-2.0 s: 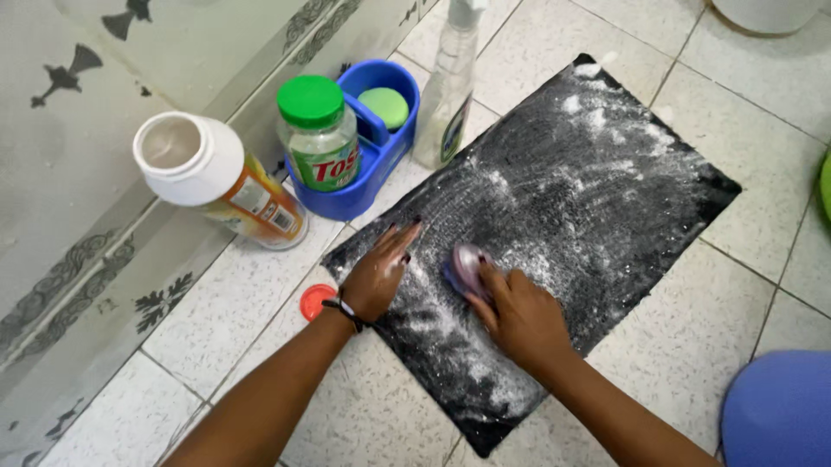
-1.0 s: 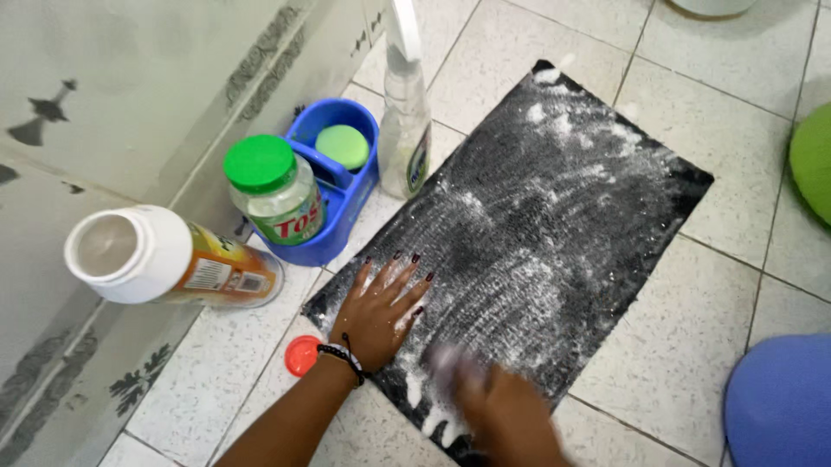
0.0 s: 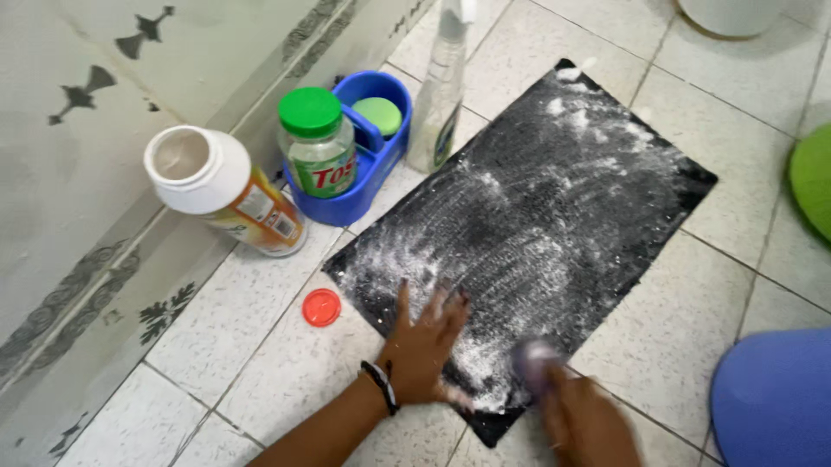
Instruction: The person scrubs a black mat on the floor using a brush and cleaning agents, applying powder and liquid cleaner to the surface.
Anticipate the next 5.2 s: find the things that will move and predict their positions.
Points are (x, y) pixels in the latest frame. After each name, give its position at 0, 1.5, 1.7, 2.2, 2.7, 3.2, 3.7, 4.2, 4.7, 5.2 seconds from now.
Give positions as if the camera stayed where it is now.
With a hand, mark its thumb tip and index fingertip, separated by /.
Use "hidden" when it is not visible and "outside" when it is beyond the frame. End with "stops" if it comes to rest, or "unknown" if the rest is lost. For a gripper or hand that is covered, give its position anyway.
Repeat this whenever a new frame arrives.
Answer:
purple and blue scrub brush: (536, 367) (563, 338) (542, 358) (562, 300) (551, 321) (498, 335) (538, 327) (553, 270) (480, 339) (506, 262)
left hand: (471, 409)/(462, 297) (488, 431)/(478, 319) (485, 435)/(475, 319) (489, 426)/(466, 310) (485, 406)/(453, 299) (485, 404)/(449, 295) (491, 407)/(454, 297) (489, 404)/(451, 295) (487, 396)/(446, 294) (492, 389)/(446, 285)
right hand: (559, 402)/(560, 364) (561, 371)/(570, 338) (559, 378)/(552, 356) (565, 319)/(566, 298) (548, 357)/(555, 322) (505, 358)/(510, 331) (531, 314)/(540, 294) (535, 300)/(554, 256) (480, 377)/(477, 329) (519, 292)/(495, 261)

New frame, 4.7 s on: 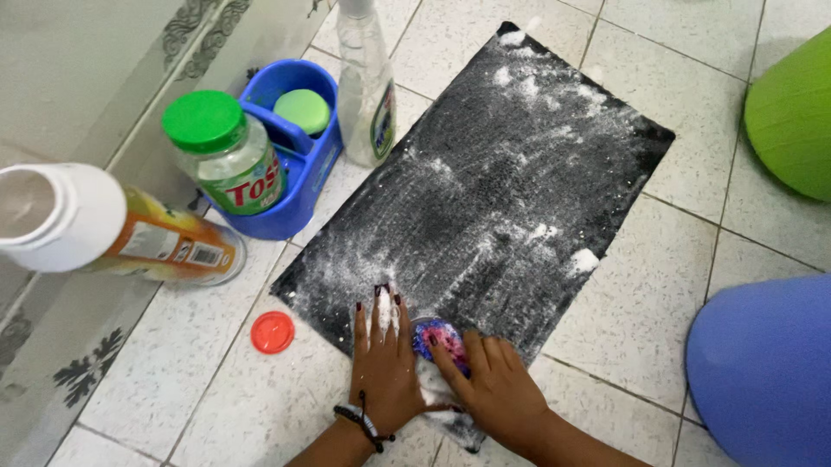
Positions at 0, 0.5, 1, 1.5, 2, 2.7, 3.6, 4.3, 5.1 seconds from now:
purple and blue scrub brush: (443, 348) (464, 256) (462, 250) (438, 291) (503, 234) (515, 208) (515, 179) (430, 254) (437, 274)
left hand: (457, 406)/(402, 300) (461, 401)/(399, 292) (461, 410)/(406, 300) (457, 411)/(398, 303) (445, 359)/(404, 245) (445, 356)/(398, 250) (448, 357)/(402, 248) (449, 339)/(378, 241) (445, 341)/(396, 252)
right hand: (447, 389)/(437, 338) (481, 287)/(451, 256) (481, 278)/(459, 255) (446, 319)/(455, 297) (510, 231)/(520, 268) (506, 254)/(502, 235) (493, 225)/(503, 197) (441, 264)/(455, 279) (444, 303)/(433, 275)

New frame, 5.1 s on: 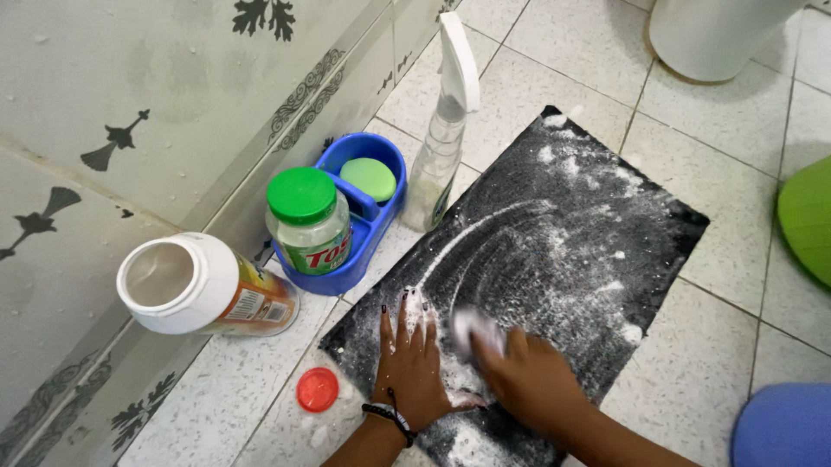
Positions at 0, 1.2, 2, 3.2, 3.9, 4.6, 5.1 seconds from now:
purple and blue scrub brush: (476, 336) (521, 308) (540, 291) (393, 309) (497, 273) (483, 370) (485, 370)
black floor mat: (517, 296) (517, 296) (517, 296) (550, 316) (555, 324) (545, 324) (545, 324)
left hand: (484, 406)/(438, 311) (482, 395)/(424, 303) (482, 402)/(429, 308) (405, 404)/(351, 315) (412, 415)/(355, 320) (459, 401)/(432, 316) (462, 401)/(433, 323)
right hand: (482, 367)/(472, 337) (540, 326)/(549, 310) (545, 320)/(545, 278) (392, 339)/(392, 310) (498, 305)/(501, 270) (486, 404)/(495, 359) (484, 404)/(497, 362)

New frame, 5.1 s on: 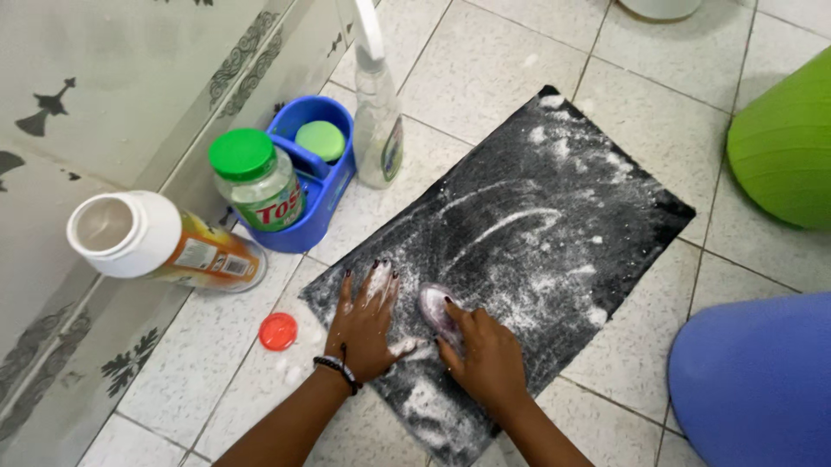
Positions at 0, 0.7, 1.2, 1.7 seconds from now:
purple and blue scrub brush: (441, 313) (444, 314) (537, 273) (551, 264)
right hand: (441, 343)/(451, 305) (445, 346)/(455, 308) (539, 304)/(533, 280) (542, 302)/(553, 269)

